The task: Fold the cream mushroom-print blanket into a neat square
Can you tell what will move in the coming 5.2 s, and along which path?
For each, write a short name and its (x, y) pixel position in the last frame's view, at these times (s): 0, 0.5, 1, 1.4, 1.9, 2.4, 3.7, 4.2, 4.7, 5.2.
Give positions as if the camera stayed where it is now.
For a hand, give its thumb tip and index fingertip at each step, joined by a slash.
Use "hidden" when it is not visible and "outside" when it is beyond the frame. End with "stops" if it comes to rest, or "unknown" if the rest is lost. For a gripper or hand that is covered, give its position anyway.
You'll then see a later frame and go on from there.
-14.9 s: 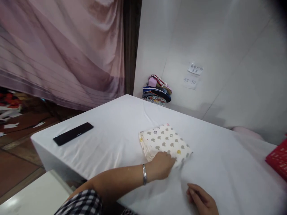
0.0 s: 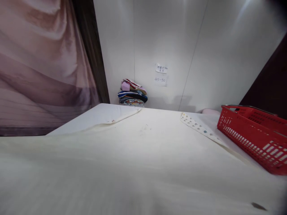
cream mushroom-print blanket: hidden hidden (157, 122) (159, 128) (160, 131) (159, 148) (156, 147) (156, 145) (156, 145) (155, 141)

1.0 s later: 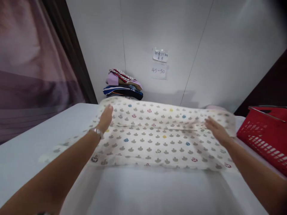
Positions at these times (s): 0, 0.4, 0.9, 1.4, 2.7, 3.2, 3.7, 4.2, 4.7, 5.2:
cream mushroom-print blanket: (157, 134) (160, 144) (162, 153) (163, 198) (156, 169) (156, 167) (155, 166) (154, 167) (152, 205) (147, 199)
left hand: (113, 105)/(110, 103) (109, 172)/(117, 158) (78, 183)/(97, 171) (96, 212)/(106, 189) (141, 128)/(143, 124) (142, 125)/(140, 127) (143, 125)/(141, 125) (141, 124)/(139, 125) (103, 173)/(107, 166) unknown
right hand: (207, 123)/(206, 117) (224, 181)/(214, 167) outside/(246, 192) outside/(242, 205) (174, 129)/(174, 129) (174, 125)/(173, 128) (171, 127)/(172, 128) (179, 127)/(178, 126) (222, 154)/(215, 149) (228, 193)/(219, 188)

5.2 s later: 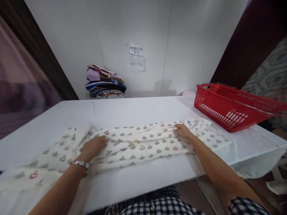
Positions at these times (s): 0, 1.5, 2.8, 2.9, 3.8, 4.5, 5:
cream mushroom-print blanket: (135, 146) (116, 150) (117, 147) (117, 147) (114, 146) (120, 143) (126, 138)
right hand: (177, 130)/(174, 130) (180, 133)/(178, 129) (207, 143)/(204, 142) (214, 142)/(210, 141) (198, 120)/(194, 115) (214, 108)/(213, 108) (212, 130)/(213, 128)

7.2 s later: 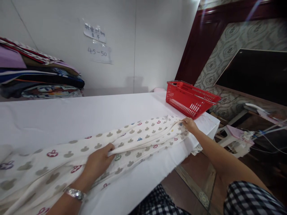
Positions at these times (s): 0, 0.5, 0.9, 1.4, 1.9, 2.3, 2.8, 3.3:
cream mushroom-print blanket: (92, 150) (84, 158) (100, 164) (90, 169) (95, 168) (101, 164) (104, 169) (102, 169)
left hand: (112, 154)/(113, 152) (114, 150)/(112, 149) (110, 148)/(106, 146) (98, 139)/(95, 139) (102, 135)/(102, 136) (108, 139)/(114, 134) (112, 150)/(114, 151) (108, 145)/(104, 150)
right hand: (183, 123)/(181, 123) (188, 113)/(187, 112) (193, 107)/(194, 107) (193, 109)/(192, 108) (196, 109)/(195, 109) (193, 105)/(194, 105) (190, 108)/(192, 108) (190, 109)/(192, 109)

